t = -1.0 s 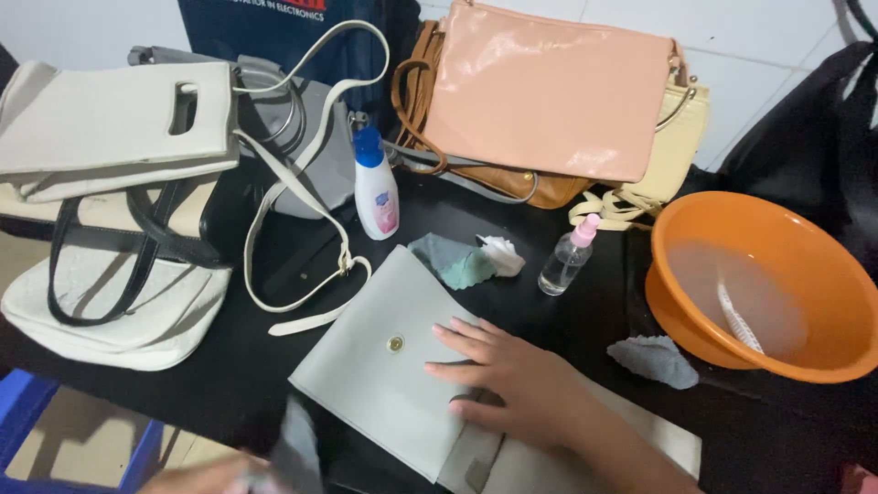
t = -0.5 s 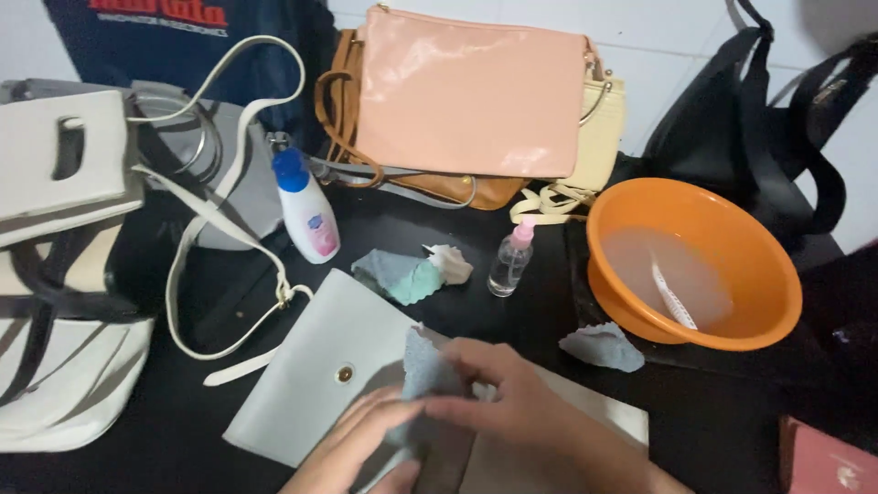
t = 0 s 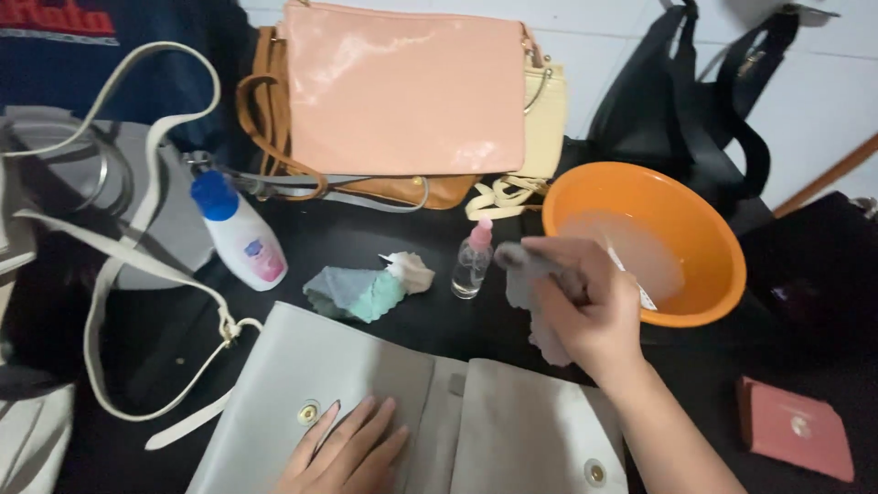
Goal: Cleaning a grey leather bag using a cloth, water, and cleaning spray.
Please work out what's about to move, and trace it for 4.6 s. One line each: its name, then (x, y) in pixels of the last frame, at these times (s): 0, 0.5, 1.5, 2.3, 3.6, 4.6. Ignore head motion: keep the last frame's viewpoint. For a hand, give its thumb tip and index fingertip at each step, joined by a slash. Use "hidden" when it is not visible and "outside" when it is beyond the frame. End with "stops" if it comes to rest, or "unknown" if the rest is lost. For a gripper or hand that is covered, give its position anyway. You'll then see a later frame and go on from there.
pink and grey cleaning cloth: (540, 299) (470, 363) (406, 420) (173, 434) outside outside
grey leather flap bag: (425, 425) (425, 425) (425, 425) (425, 425) (425, 425) (409, 459)
left hand: (390, 465)/(408, 425) (415, 470)/(409, 396) (365, 403)/(384, 375) (117, 420)/(125, 322) (206, 431)/(209, 383) outside
right hand: (545, 273)/(533, 254) (460, 339)/(452, 274) (423, 419)/(389, 362) (412, 439)/(376, 364) (418, 384)/(390, 378) (417, 399)/(424, 371)

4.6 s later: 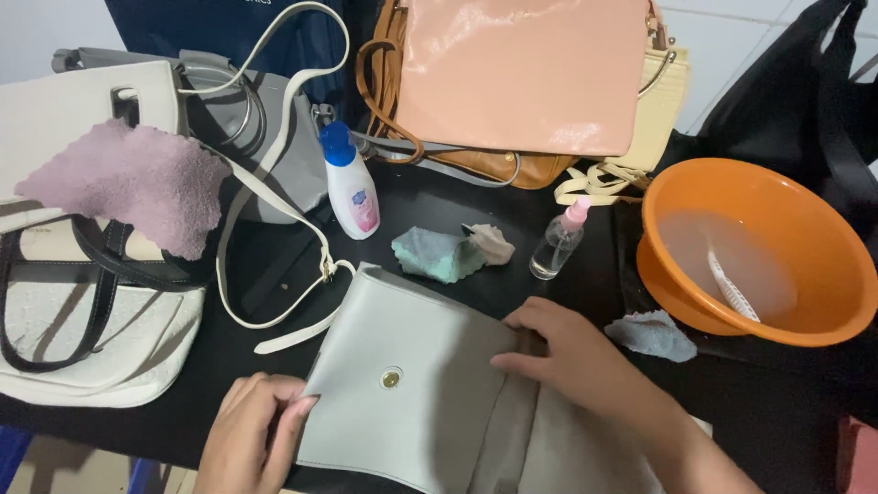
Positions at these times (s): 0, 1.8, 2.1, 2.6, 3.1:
grey leather flap bag: (480, 412) (537, 439) (520, 420) (501, 413) (486, 405)
left hand: (305, 406)/(305, 406) (284, 439)/(304, 409) (299, 437)/(282, 473) (318, 414)/(308, 435) (251, 367)/(311, 365)
right hand: (493, 360)/(501, 338) outside/(703, 492) outside/(646, 474) outside/(593, 475) outside/(588, 470)

